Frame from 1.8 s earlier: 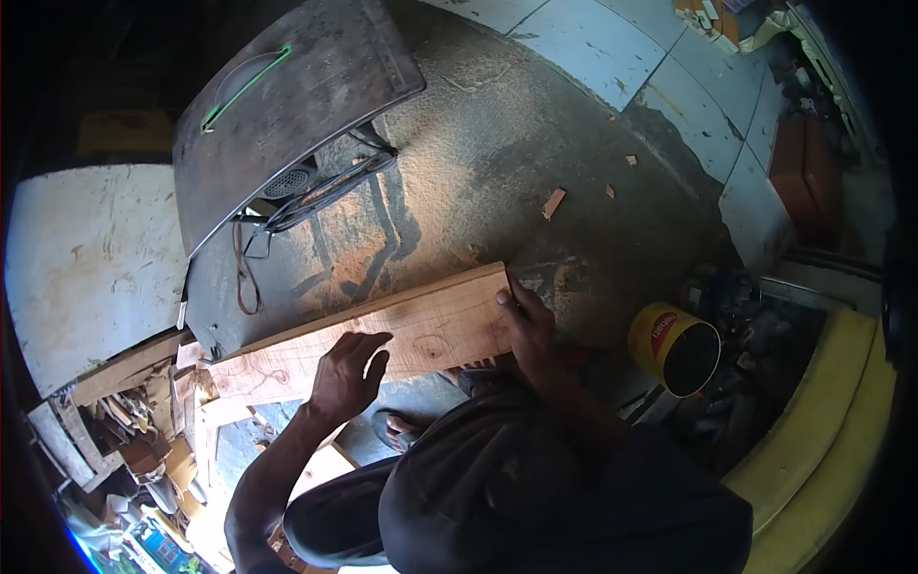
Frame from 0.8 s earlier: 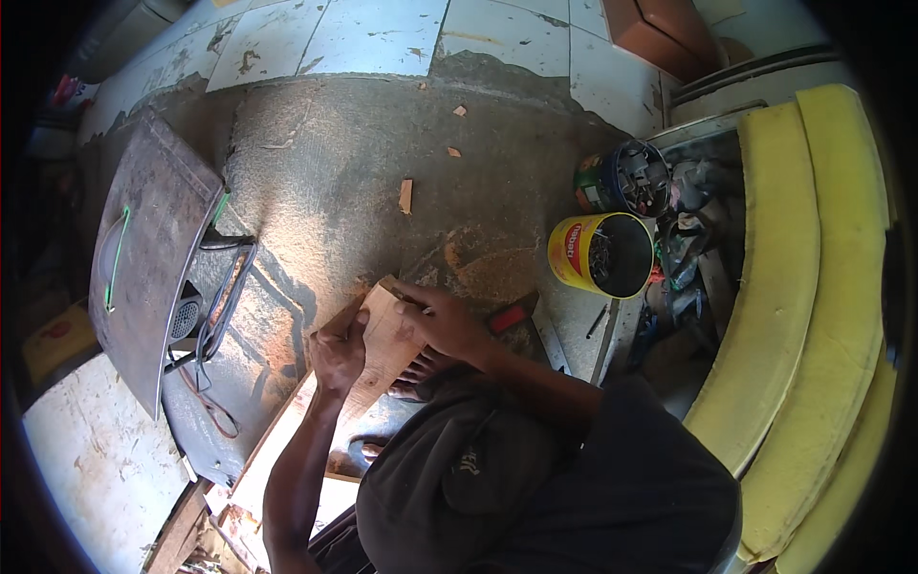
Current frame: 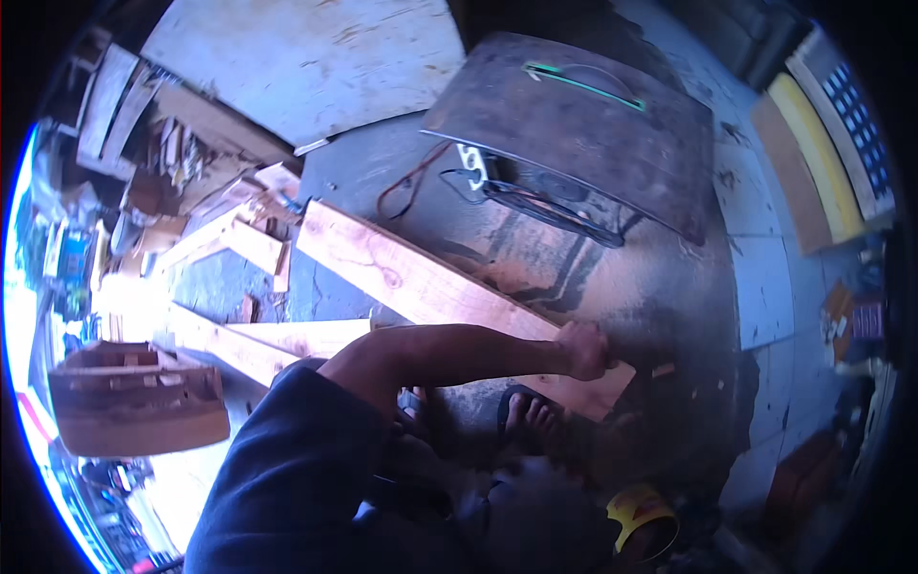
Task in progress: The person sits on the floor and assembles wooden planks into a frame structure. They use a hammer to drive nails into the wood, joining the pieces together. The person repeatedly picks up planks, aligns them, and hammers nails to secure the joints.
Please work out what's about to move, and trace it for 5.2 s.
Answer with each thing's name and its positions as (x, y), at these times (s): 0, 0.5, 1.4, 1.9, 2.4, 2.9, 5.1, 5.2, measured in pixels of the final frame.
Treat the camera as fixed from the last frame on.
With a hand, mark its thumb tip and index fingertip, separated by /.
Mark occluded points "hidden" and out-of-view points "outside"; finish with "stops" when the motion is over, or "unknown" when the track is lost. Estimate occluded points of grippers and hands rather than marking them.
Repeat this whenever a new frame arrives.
wooden plank with traced curved pattern: (452, 304) (482, 281) (411, 285) (393, 292) stops
wooden plank with long pencil lines: (466, 276) (443, 267) (409, 253) (395, 256) stops
yellow can of nails: (641, 522) (689, 418) (695, 385) stops
claw hammer with orange handle: hidden (298, 320) (298, 320) (298, 320) (298, 320) (301, 315) (654, 435) (654, 435)
left hand: (607, 364)/(596, 357) (632, 355)/(631, 349) (541, 306)/(537, 302) (232, 365)/(229, 357) (304, 420)/(299, 420) (303, 325)/(306, 325) (546, 402)/(564, 382) (556, 398)/(571, 377)
right hand: (695, 496)/(697, 496) (729, 403)/(744, 398) (562, 300)/(566, 287) (607, 325)/(625, 316) (600, 364)/(608, 356) (600, 420)/(603, 411) (654, 392)/(657, 390) (590, 388)/(595, 383)

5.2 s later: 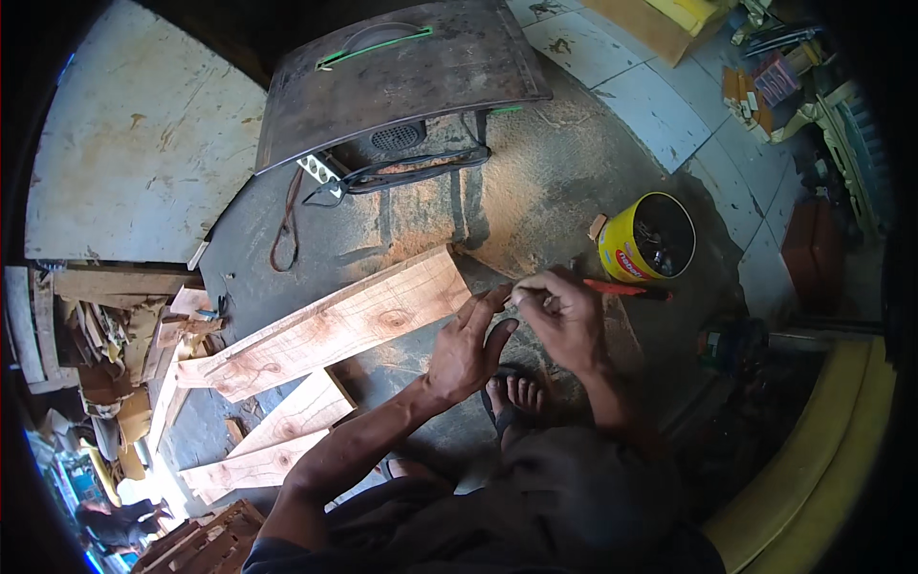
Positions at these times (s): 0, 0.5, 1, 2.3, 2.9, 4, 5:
wooden plank with traced curved pattern: (327, 331) (318, 339) (340, 323) (385, 415) (372, 428) (379, 438) (318, 393)
wooden plank with long pencil lines: (318, 303) (318, 303) (318, 303) (301, 278) (323, 288) (300, 346) (300, 350)
left hand: (502, 324)/(502, 296) (417, 290)/(409, 289) (300, 385)/(315, 380) (286, 411)/(292, 407) (290, 423)/(303, 417) (290, 423)/(304, 410) (258, 394)/(264, 375)
right hand: (525, 293)/(529, 286) (463, 251)/(461, 229) (458, 246)/(461, 235) (390, 258)/(368, 215) (426, 257)/(418, 216) (424, 338)/(406, 322) (433, 381)/(436, 360)

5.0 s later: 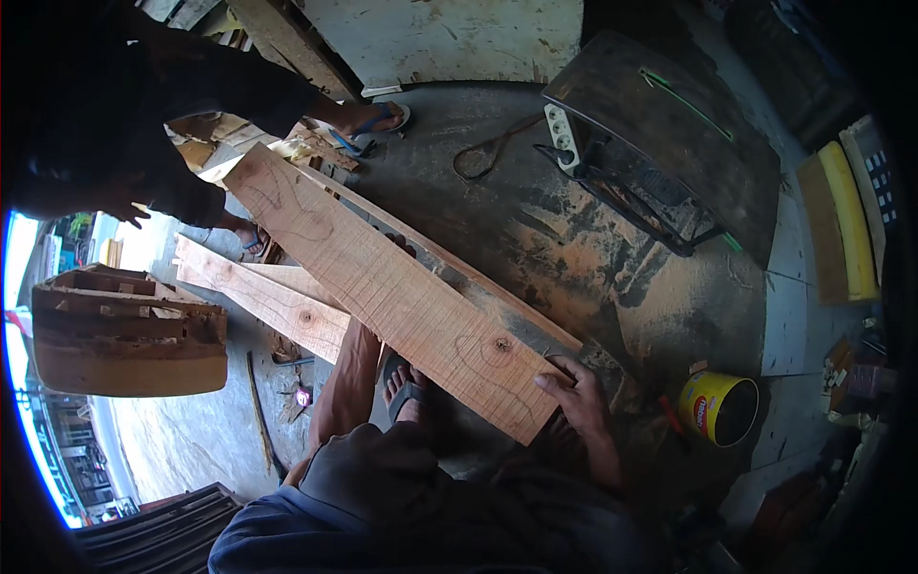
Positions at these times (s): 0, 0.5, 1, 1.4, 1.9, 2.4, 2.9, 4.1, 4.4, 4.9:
wooden plank with traced curved pattern: (387, 291) (415, 290) (414, 290) (422, 286) (431, 288) (436, 285) (460, 295) (402, 300) (411, 314) (420, 336)
wooden plank with long pencil lines: (442, 255) (443, 253) (442, 254) (448, 253) (456, 261) (453, 255) (448, 254) (389, 244) (393, 263) (441, 282)
left hand: (365, 255)/(388, 245) (383, 258)/(403, 255) (379, 265)/(396, 265) (384, 262)/(399, 265) (391, 253)/(404, 259) (400, 249)/(411, 257) (374, 287)/(376, 306) (491, 272)/(483, 271) (498, 281)/(490, 280) (490, 291)/(486, 291)
right hand: (539, 379)/(546, 362) (558, 357)/(574, 342) (563, 355)/(579, 353) (559, 345)/(578, 349) (556, 343)/(569, 348) (556, 338)/(566, 343) (557, 336)/(563, 344) (593, 324)/(587, 331) (607, 314)/(601, 319) (594, 336)/(601, 331)

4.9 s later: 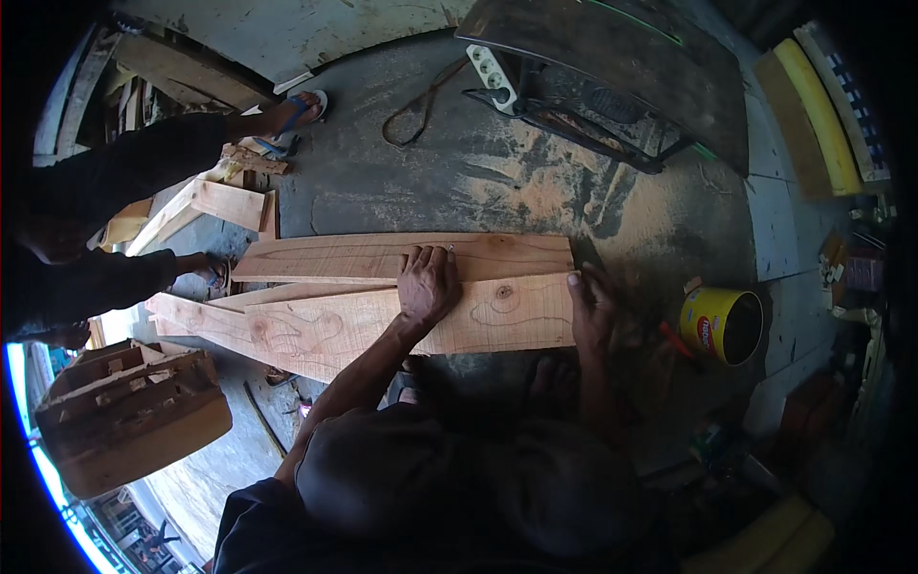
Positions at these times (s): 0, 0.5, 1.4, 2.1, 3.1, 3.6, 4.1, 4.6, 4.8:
wooden plank with traced curved pattern: (394, 323) (413, 327) (471, 294) (496, 296) (479, 295) (489, 292) stops
wooden plank with long pencil lines: (402, 258) (418, 240) (397, 198) stops
claw hammer with orange handle: (673, 339) (673, 339) (678, 347) (634, 365) (639, 298) (649, 317) (645, 319) (646, 292) (647, 291)
left hand: (453, 258)/(449, 259) (474, 286)/(474, 278) (589, 249)/(587, 247) (616, 252)/(611, 243) (608, 267)/(603, 270) (606, 253)/(602, 246) (615, 247)/(612, 242) (613, 253)/(615, 247) (613, 257)/(615, 252)
right hand: (575, 278)/(581, 271) (571, 326)/(573, 323) (649, 336)/(664, 318) (619, 378)/(636, 372) (628, 321)/(632, 315) (636, 338)/(634, 334) (633, 339)/(630, 337) (638, 320)/(638, 317) (636, 312)/(639, 308)

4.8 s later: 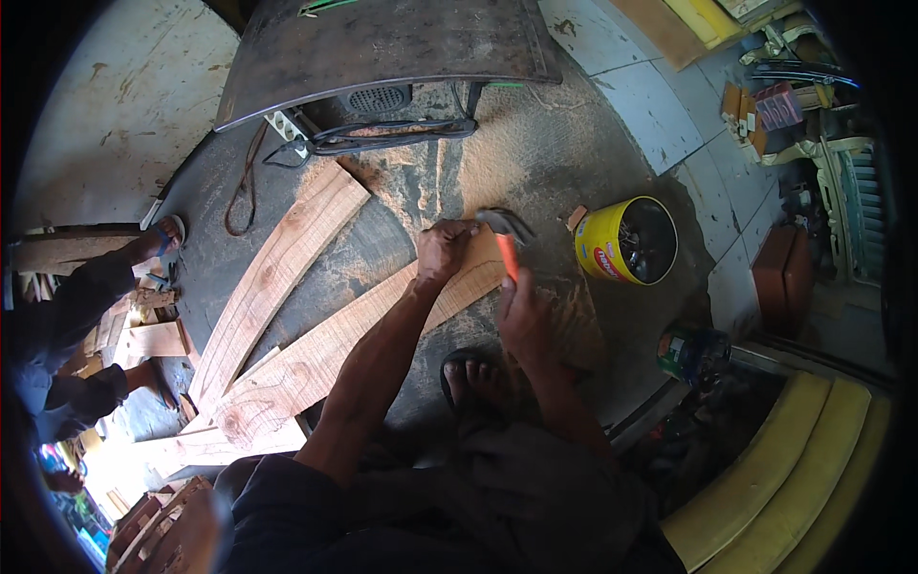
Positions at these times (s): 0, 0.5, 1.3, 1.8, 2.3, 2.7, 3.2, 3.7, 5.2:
wooden plank with traced curved pattern: (359, 330) (362, 332) (358, 334) (382, 330) (414, 293) stops
claw hammer with orange handle: (508, 255) (521, 257) (568, 316) (568, 316) (568, 316) (568, 316) (568, 316) (568, 316) hidden
left hand: (471, 234)/(472, 228) (469, 236)/(471, 230) (336, 232)/(332, 199) (405, 286)/(386, 277) (458, 241)/(458, 228) (484, 289)/(487, 284) (480, 292)/(482, 288) (481, 301)/(483, 295) (492, 270)/(490, 259)
right hand: (507, 282)/(513, 274) (509, 281)/(517, 279) (454, 302)/(454, 301) (637, 239)/(632, 235) (628, 242)/(626, 238) (626, 240)/(623, 236) (631, 225)/(629, 225) (627, 231)/(627, 229) (528, 289)/(545, 269)

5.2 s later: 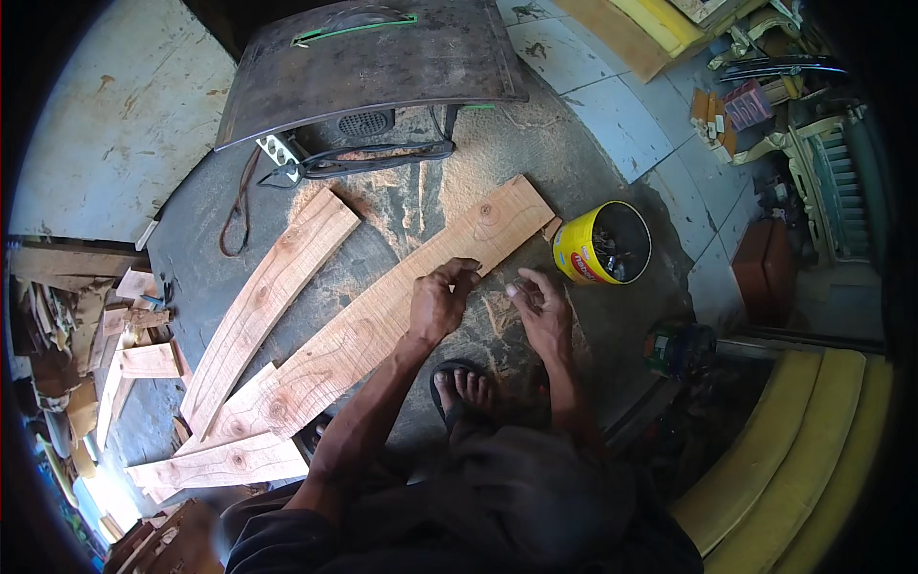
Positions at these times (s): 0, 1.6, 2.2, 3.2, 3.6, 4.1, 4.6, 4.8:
wooden plank with traced curved pattern: (397, 309) (394, 308) (410, 295) (427, 287) stops
claw hammer with orange handle: hidden (502, 298) (506, 296) (505, 300) (459, 286) (445, 273) (448, 277) (445, 285)
left hand: (473, 278)/(471, 268) (374, 263)/(372, 257) (412, 247)/(409, 239) (413, 252)/(418, 249) (414, 258)/(413, 251) (417, 263)/(417, 255) stops
right hand: (509, 295)/(524, 276) (505, 335)/(510, 319) (509, 333)/(509, 322) (507, 338)/(506, 328) (475, 324)/(481, 300) (465, 310)/(471, 286) stops

